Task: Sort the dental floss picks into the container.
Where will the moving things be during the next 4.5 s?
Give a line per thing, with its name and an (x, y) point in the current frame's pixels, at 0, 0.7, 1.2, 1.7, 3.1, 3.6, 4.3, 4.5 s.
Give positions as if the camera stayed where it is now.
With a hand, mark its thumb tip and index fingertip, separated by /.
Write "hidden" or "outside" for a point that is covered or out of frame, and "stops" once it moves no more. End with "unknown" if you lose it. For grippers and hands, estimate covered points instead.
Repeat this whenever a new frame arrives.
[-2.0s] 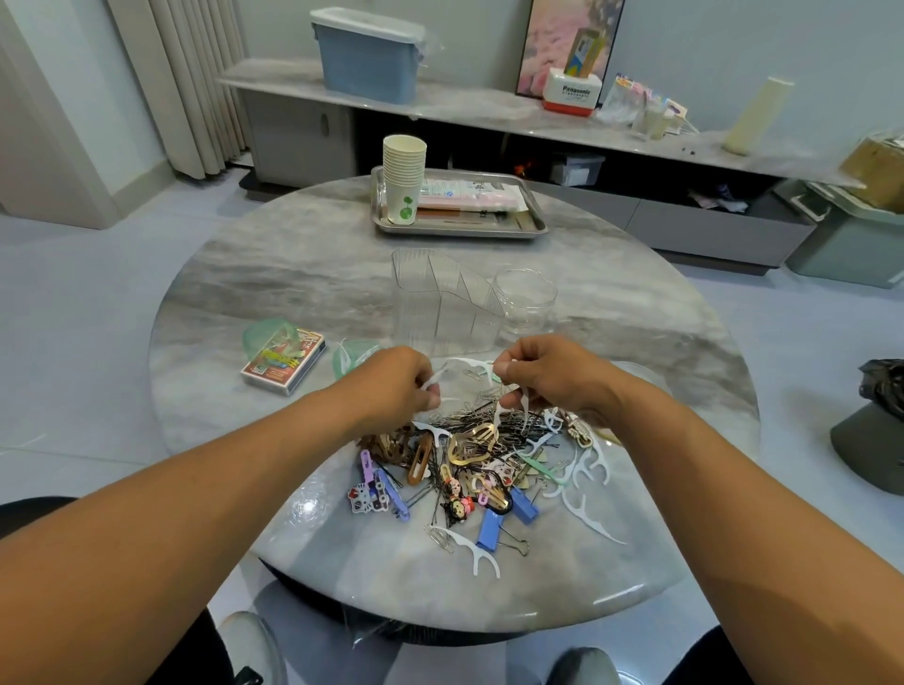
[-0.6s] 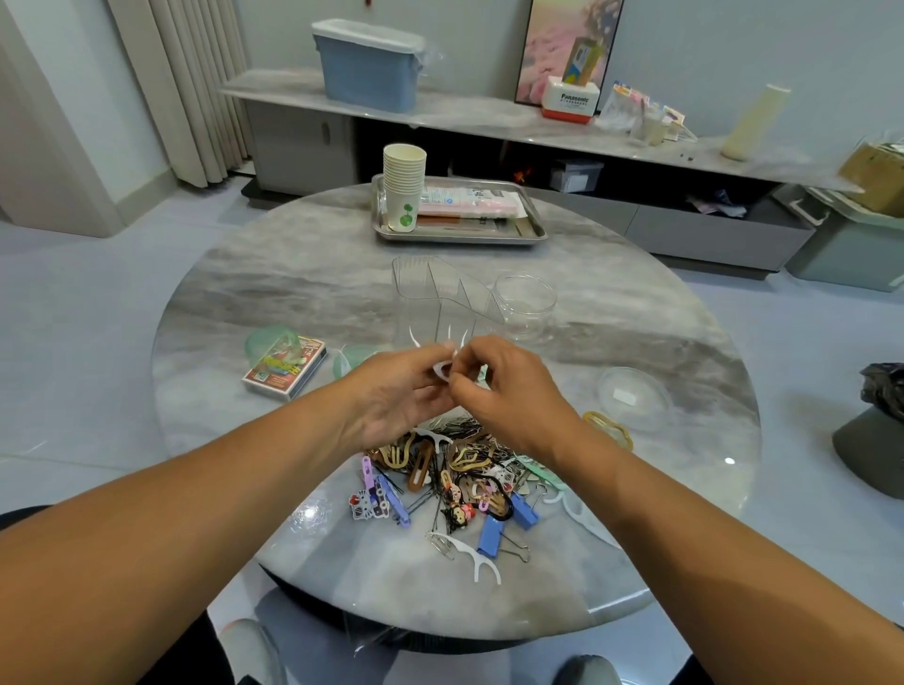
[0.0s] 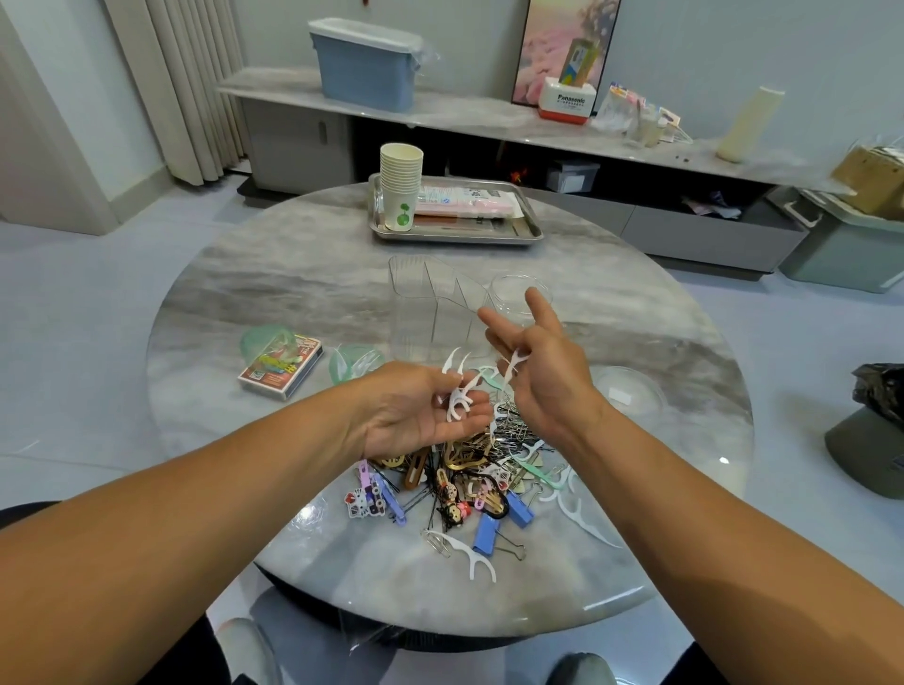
green translucent cup container: (353, 364) (353, 364) (353, 364) (353, 364) (353, 364) (363, 372) (421, 364) (419, 358)
bunch of white floss picks: (460, 393) (452, 370) (458, 371) (437, 380) (471, 332) (458, 336) (438, 344) (428, 351)
left hand: (462, 382)/(482, 388) (474, 384)/(478, 384) (465, 396)/(479, 396) (458, 355)/(479, 366) (418, 368)/(395, 283) (391, 398)/(357, 350) (448, 403)/(433, 330) (444, 392)/(420, 323)
right hand: (517, 345)/(527, 296) (461, 341)/(463, 348) (463, 362)/(467, 368) (451, 376)/(432, 364) (489, 312)/(488, 319) (478, 316)/(476, 323) (448, 327)/(454, 333) (430, 338)/(436, 342)

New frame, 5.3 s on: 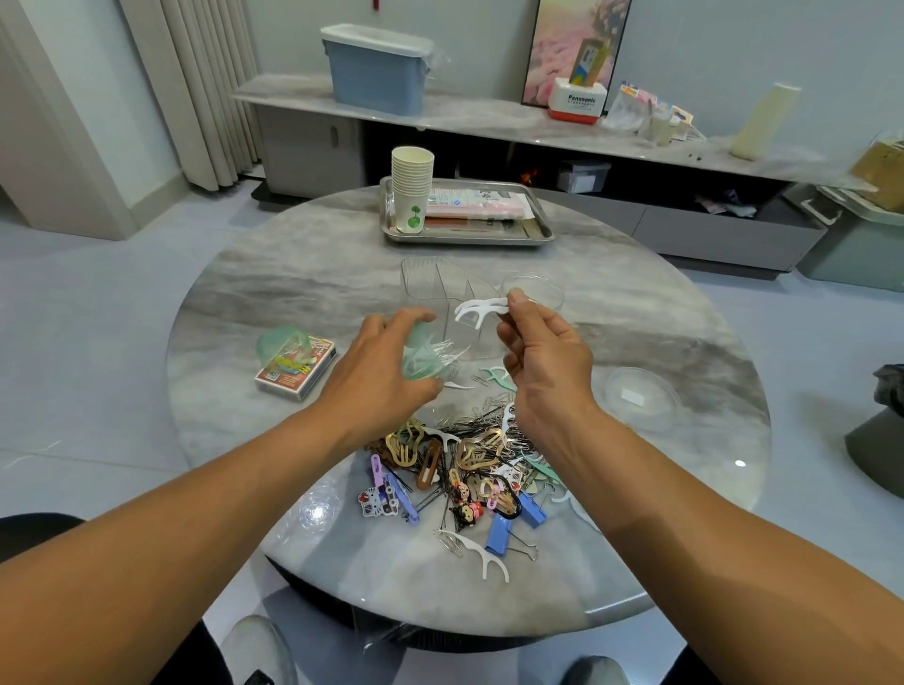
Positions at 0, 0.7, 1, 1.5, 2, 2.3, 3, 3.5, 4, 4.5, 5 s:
green translucent cup container: (425, 353) (445, 360) (415, 345) (381, 348) stops
bunch of white floss picks: (482, 309) (440, 329) (424, 337) hidden hidden hidden hidden hidden hidden hidden hidden
bunch of white and green floss picks: (458, 386) (458, 386) (458, 386) (458, 386) (460, 382) (454, 385) (482, 387) (497, 371) (495, 354) (481, 356) (463, 369)
green floss pick: (500, 376) (500, 376) (500, 376) (500, 376) (507, 363) (511, 355) (503, 361) (501, 353) (498, 351) (482, 361) (467, 368)
left hand: (442, 380)/(433, 310) (459, 385)/(453, 309) (440, 371)/(413, 308) (421, 373)/(393, 299) (416, 395)/(442, 377) (438, 394)/(449, 383) (478, 383)/(483, 378) (478, 392)/(503, 381) (490, 351)/(502, 362) (465, 372)/(471, 371) (443, 378)/(459, 376)
right hand: (503, 295)/(505, 305) (448, 328)/(449, 335) (485, 296)/(483, 292) (489, 386)/(512, 364) (489, 405)/(496, 389) (516, 377)/(513, 357) (516, 369)/(509, 349) (511, 358)/(504, 344) (504, 361)/(508, 344) (519, 348)/(533, 361) (511, 421)/(524, 421)

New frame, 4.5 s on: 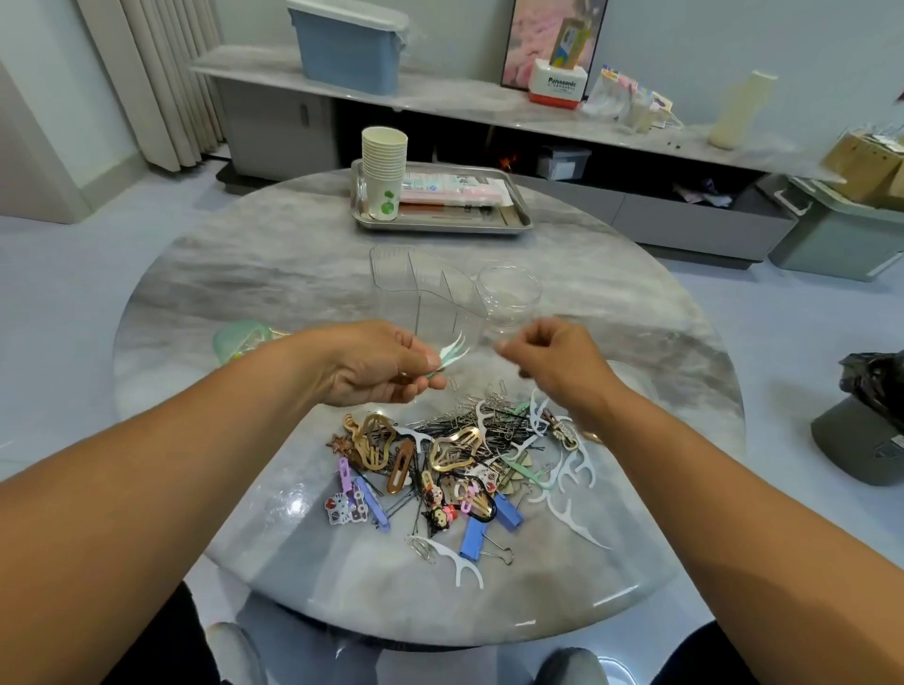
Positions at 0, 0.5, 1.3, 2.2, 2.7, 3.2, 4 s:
bunch of white and green floss picks: (449, 354) (432, 367) (437, 380) (406, 338) (442, 372) (453, 389) (465, 405)
green floss pick: (451, 359) (436, 366) (446, 376) (421, 324) (446, 348) (472, 373) (484, 390)
left hand: (436, 368)/(441, 367) (413, 375)/(430, 372) (436, 377)/(446, 381) (400, 314)/(424, 336) (445, 330)/(470, 366) (457, 378)/(472, 386) (471, 396)/(480, 401)
right hand: (492, 343)/(506, 356) (484, 419)/(497, 418) (461, 355)/(475, 355) (453, 388)/(462, 383) (447, 364)/(453, 372) (572, 456)/(591, 447) (570, 448)/(563, 442)

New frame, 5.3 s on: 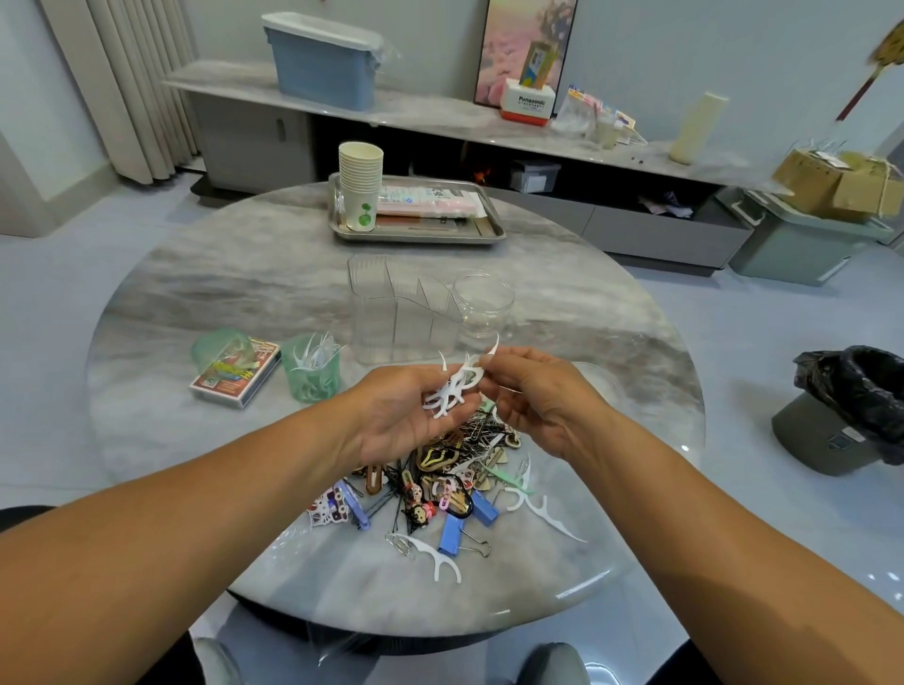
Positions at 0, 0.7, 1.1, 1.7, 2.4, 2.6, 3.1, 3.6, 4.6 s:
green translucent cup container: (312, 367) (312, 367) (312, 367) (312, 367) (312, 367) (312, 367) (321, 366) (327, 365) (392, 369)
bunch of white and green floss picks: (453, 388) (440, 381) (455, 387) (455, 378) (454, 356) (452, 361) (456, 340) (448, 334) (416, 347)
left hand: (451, 381)/(473, 384) (434, 351)/(458, 371) (453, 376)/(468, 373) (456, 373)/(482, 376) (435, 367)/(468, 370) (425, 366)/(457, 377) (382, 303)/(368, 294) (357, 388)/(314, 334) (417, 400)/(406, 335)
right hand: (476, 365)/(484, 360) (473, 379)/(466, 374) (461, 387)/(467, 362) (451, 373)/(448, 375) (431, 372)/(437, 371) (427, 374)/(431, 377) (457, 332)/(458, 342) (450, 326)/(448, 336) (399, 351)/(398, 345)

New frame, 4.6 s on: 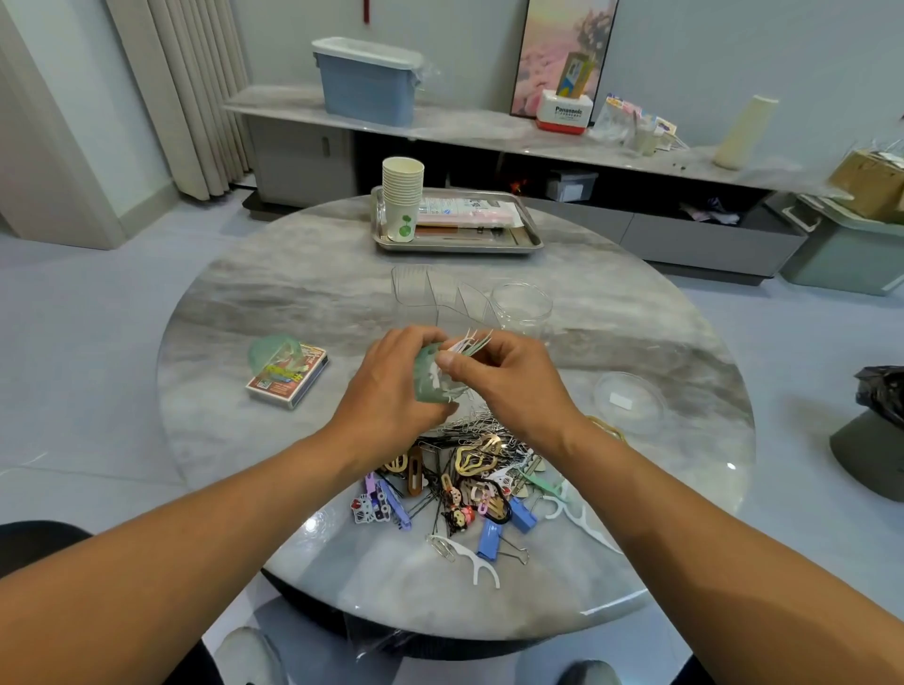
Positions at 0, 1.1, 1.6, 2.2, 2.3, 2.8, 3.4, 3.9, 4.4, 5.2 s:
green translucent cup container: (438, 373) (392, 374) stops
bunch of white and green floss picks: (459, 353) (396, 366) stops
small bunch of floss picks: hidden (539, 412) (532, 429) (522, 378) (516, 380) (494, 386) (486, 382) (470, 392) (480, 396) (486, 391)
green floss pick: hidden (525, 417) (525, 417) (525, 417) (525, 417) (525, 417) (516, 419) (525, 365) (484, 389) (483, 387)
left hand: (458, 405)/(448, 342) (412, 390)/(381, 344) (459, 360)/(418, 294) (497, 400)/(494, 361) (505, 399)/(498, 365) (485, 376)/(495, 383) (467, 386)/(477, 375) (443, 348)/(474, 384) (472, 392)/(484, 388) (472, 408)/(482, 392)
right hand: (442, 357)/(441, 351) (589, 419)/(543, 395) (542, 429)/(535, 424) (527, 401)/(537, 406) (523, 407)/(530, 411) (506, 382)/(507, 383) (527, 417)/(527, 409) (538, 368)/(540, 371) (565, 441)/(562, 432) (566, 452)/(560, 441)

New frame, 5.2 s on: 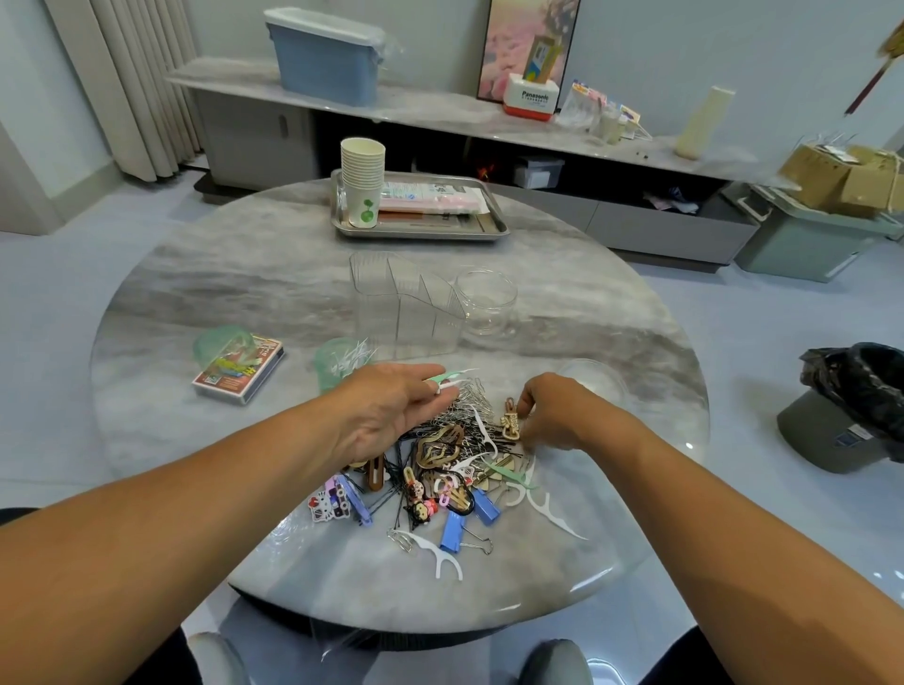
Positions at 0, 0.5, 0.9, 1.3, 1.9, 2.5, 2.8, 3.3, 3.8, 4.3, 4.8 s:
small bunch of floss picks: (449, 381) (433, 387) (428, 385) (429, 389) (432, 389) (443, 386) (431, 379) (430, 377) (431, 378) (434, 379) (446, 368)
white floss pick: (484, 431) (484, 431) (484, 431) hidden hidden hidden (491, 355) (488, 349) (471, 347) (459, 363) (451, 362)
left hand: (435, 399)/(445, 382) (423, 367)/(444, 382) (415, 360)/(438, 374) (428, 380)/(438, 382) (417, 363)/(439, 381) (425, 393)/(440, 383) (430, 375)/(444, 373) (422, 371)/(437, 373) (411, 353)/(440, 367) (433, 373)/(450, 367) (440, 377)/(452, 370)
right hand: (531, 440)/(524, 429) (521, 384)/(524, 394) (469, 407)/(489, 424) (474, 426)/(483, 428) (549, 387)/(531, 396) (501, 403)/(506, 415) (478, 355)/(481, 363) (484, 357)/(474, 369) (466, 336)/(465, 351) (446, 362)/(451, 359) (489, 369)/(497, 368)

